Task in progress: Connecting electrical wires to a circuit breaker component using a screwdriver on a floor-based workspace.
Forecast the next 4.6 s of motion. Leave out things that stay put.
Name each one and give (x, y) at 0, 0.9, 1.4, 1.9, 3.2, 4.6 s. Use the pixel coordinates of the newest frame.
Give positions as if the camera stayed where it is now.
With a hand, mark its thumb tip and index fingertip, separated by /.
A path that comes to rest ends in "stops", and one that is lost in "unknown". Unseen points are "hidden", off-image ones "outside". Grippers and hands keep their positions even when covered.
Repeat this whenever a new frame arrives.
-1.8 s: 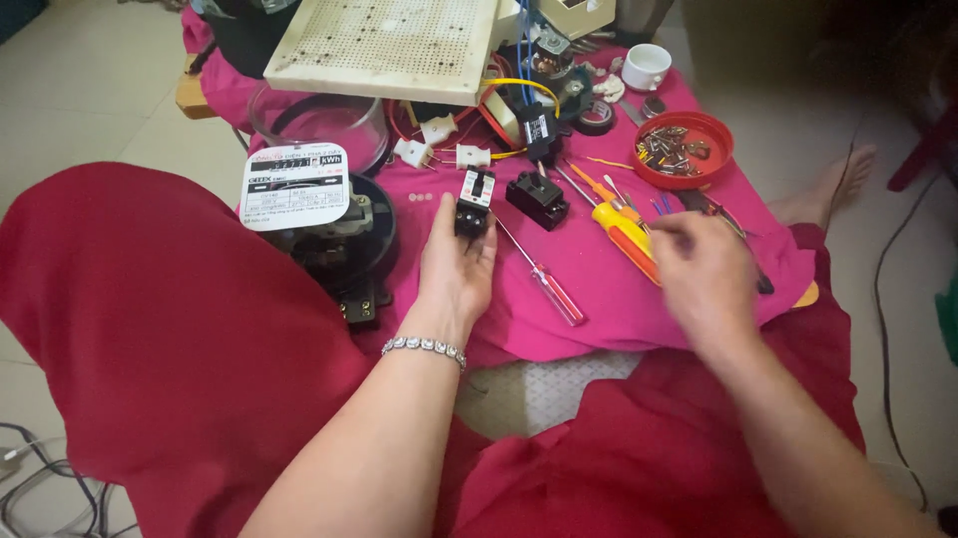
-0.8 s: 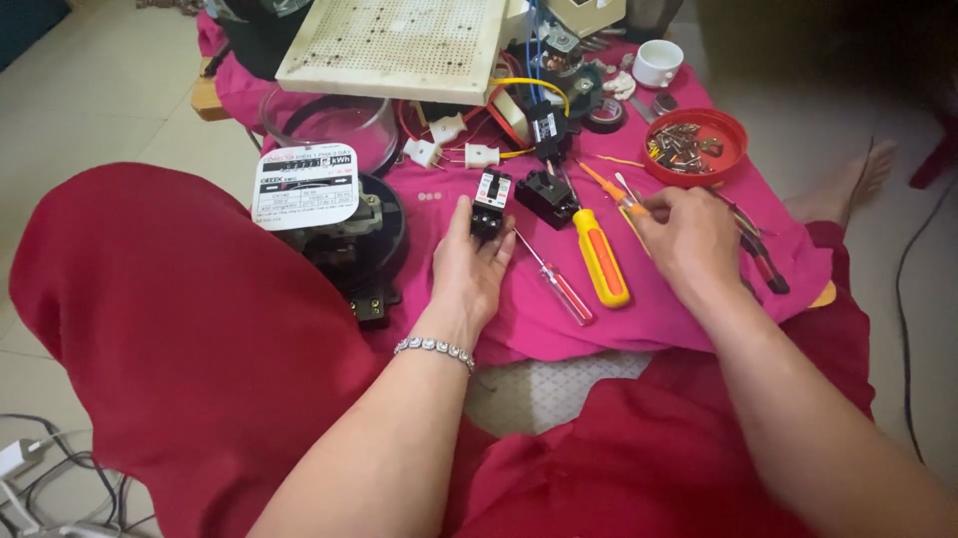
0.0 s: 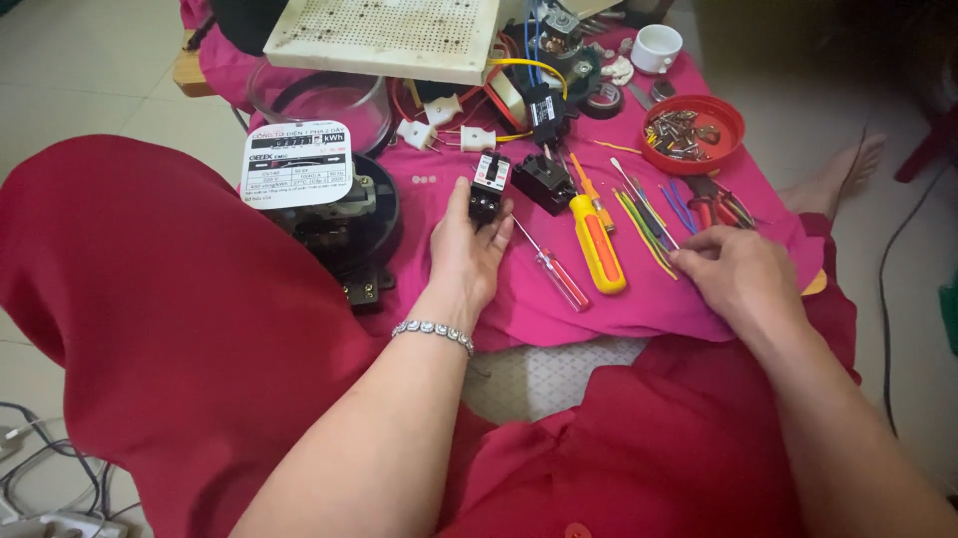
blue-handled screwdriver: (668, 239) (651, 276) stops
right hand: (682, 258)/(693, 250) (688, 245)/(688, 238) (692, 235)/(697, 233) (720, 232)/(721, 222) (668, 245)/(671, 239) (662, 250)/(656, 256)

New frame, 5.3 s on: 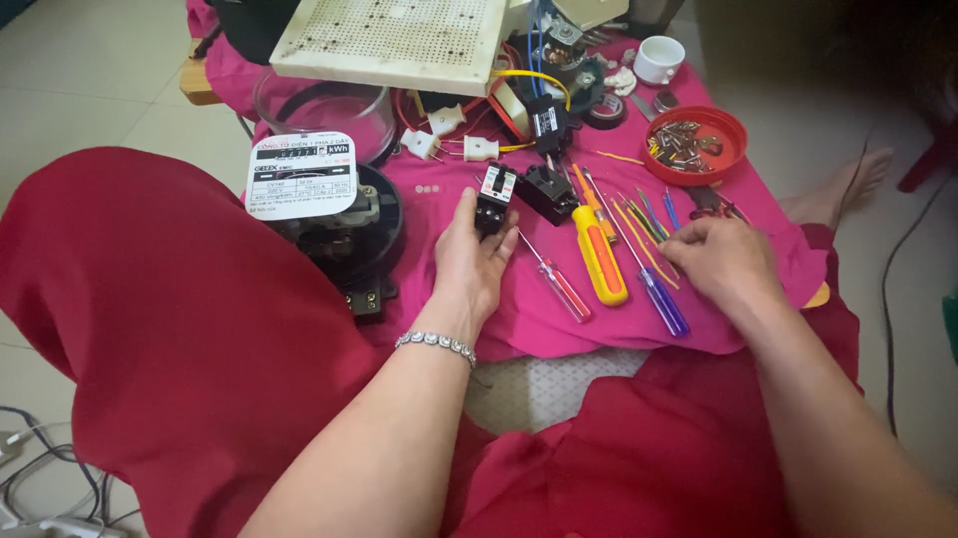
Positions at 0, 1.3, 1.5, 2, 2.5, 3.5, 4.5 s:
black circuit breaker with white label: (494, 199) (498, 199) (497, 199) (498, 196) (499, 197) (495, 175) (501, 177)
short yellow wire: (642, 244) (633, 226) (656, 242) (686, 236) (682, 238) (552, 243) (545, 263)
short yellow-green wire: (645, 224) (643, 224) (654, 230) (681, 221) (678, 223) (569, 225) (559, 250)
left hand: (467, 187)/(482, 203) (470, 188)/(485, 203) (471, 188)/(484, 204) (471, 191)/(491, 196) (473, 193)/(493, 196) (474, 176)/(500, 185) (482, 176)/(505, 188)
right hand: (666, 254)/(671, 251) (653, 252)/(657, 259) (663, 244)/(669, 250) (690, 228)/(686, 231) (690, 235)/(684, 232) (575, 255)/(578, 237) (554, 264)/(566, 253)

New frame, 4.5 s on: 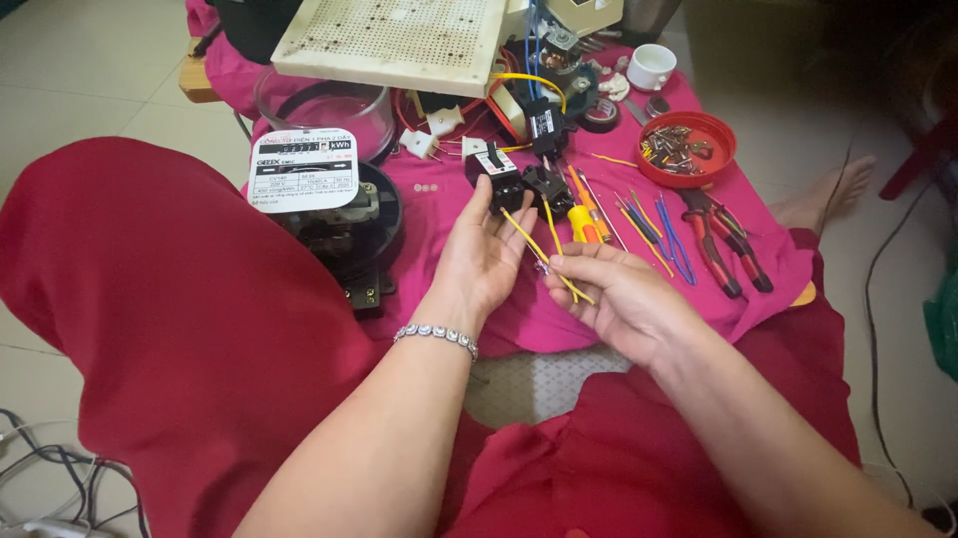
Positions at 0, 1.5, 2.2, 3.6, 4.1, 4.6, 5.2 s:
black circuit breaker with white label: (497, 176) (509, 163) (514, 167) (487, 186) (494, 207) (489, 205) (485, 203)
red-handled screwdriver: (542, 269) hidden hidden hidden (539, 259) (606, 267) (594, 268)
short yellow wire: (543, 256) (534, 246) (533, 252) (450, 291) hidden hidden hidden
short yellow-green wire: (557, 244) (559, 228) (557, 236) (638, 225) (651, 228) stops
left hand: (478, 175)/(500, 187) (495, 179)/(487, 168) (502, 184)/(507, 187) (474, 222)/(473, 187) (465, 228)/(482, 199) (459, 226)/(465, 209) (454, 225)/(457, 207)
right hand: (550, 261)/(561, 251) (543, 251)/(565, 239) (536, 259)/(559, 246) (640, 258)/(651, 250) (544, 288)/(541, 252) (634, 290)/(622, 276) (602, 290)/(595, 269)

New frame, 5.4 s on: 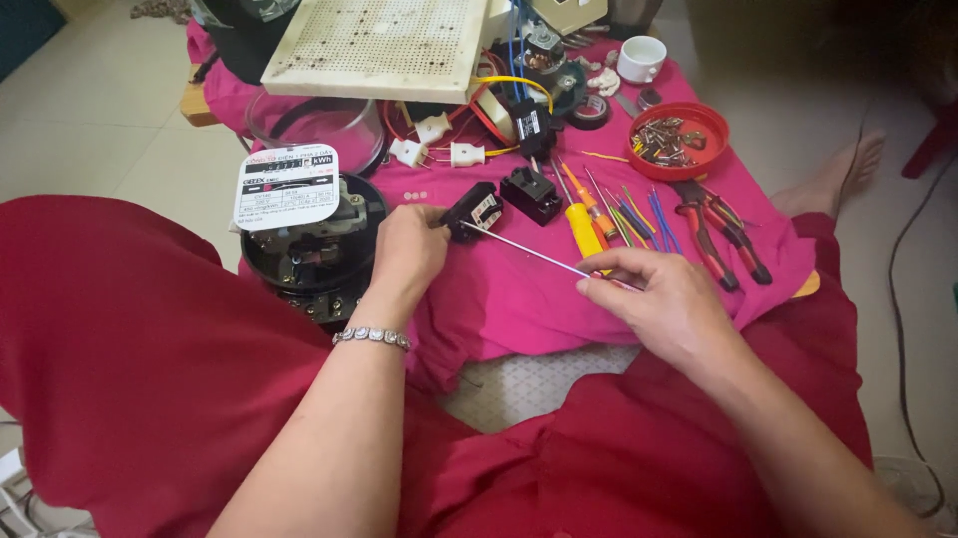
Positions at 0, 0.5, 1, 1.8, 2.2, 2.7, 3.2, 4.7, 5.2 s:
red-handled screwdriver: (573, 271) (574, 271) (573, 272) (579, 286) (585, 289) (583, 292) (583, 293) (583, 292) (577, 285)
right hand: (587, 294)/(581, 274) (591, 296)/(581, 273) (594, 294)/(589, 277) (594, 308)/(594, 291) (591, 308)/(603, 291) (600, 283)/(600, 299) (602, 284)/(594, 300) (599, 287)/(595, 296) (597, 303)/(583, 285)

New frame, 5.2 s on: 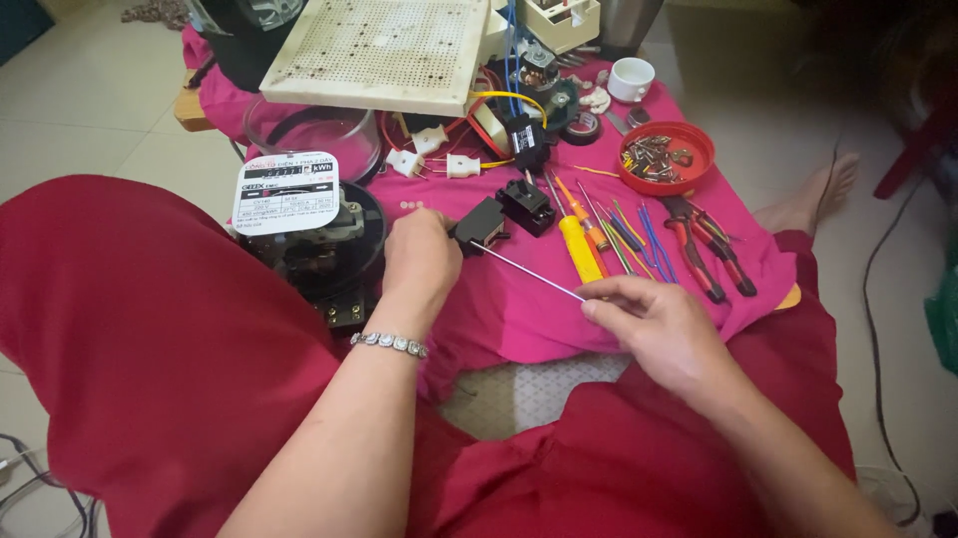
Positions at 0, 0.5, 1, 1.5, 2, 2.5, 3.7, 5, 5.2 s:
right hand: (592, 312)/(579, 294) (581, 319)/(578, 301) (587, 319)/(578, 298) (580, 320)/(574, 306) (591, 311)/(576, 295) (580, 320)/(577, 303) (584, 322)/(579, 306) (572, 305)/(555, 299) (587, 307)/(576, 313)

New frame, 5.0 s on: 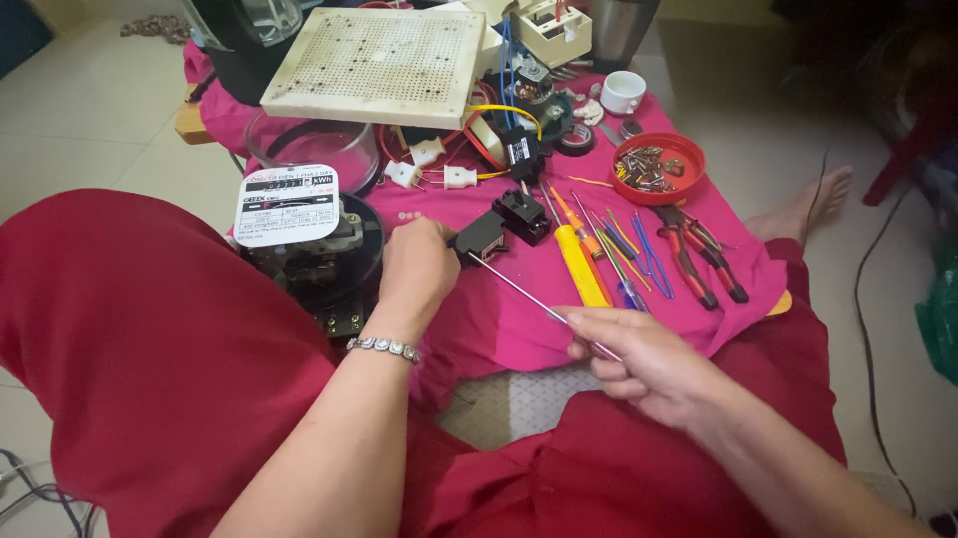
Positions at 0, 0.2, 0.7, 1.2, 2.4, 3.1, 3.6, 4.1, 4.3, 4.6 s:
black circuit breaker with white label: (477, 238) (479, 239) (480, 235) (485, 230) (501, 256) (492, 246) (496, 254) stops
red-handled screwdriver: (561, 318) (565, 319) (563, 318) (591, 284) (660, 262) (676, 254) (665, 263) (584, 245) (552, 248) (546, 224)
short yellow-green wire: (621, 254) (621, 254) (621, 254) (621, 254) (621, 254) (621, 254) (627, 257) (529, 246) (502, 248) (462, 215)
left hand: (448, 251)/(458, 240) (448, 252)/(458, 242) (451, 255)/(461, 240) (453, 252)/(462, 243) (465, 264)/(473, 251) (447, 261)/(466, 246) (437, 238)/(453, 229) (521, 235)/(516, 222) (512, 231)/(511, 222) (465, 222)/(471, 214)
right hand: (568, 314)/(552, 308) (583, 316)/(572, 322) (572, 310)/(564, 321) (612, 291)/(591, 286) (642, 290)/(650, 276) (658, 286)/(662, 271) (647, 303)/(656, 282) (554, 291)/(572, 271) (522, 297)/(540, 273) (532, 254)/(537, 245)

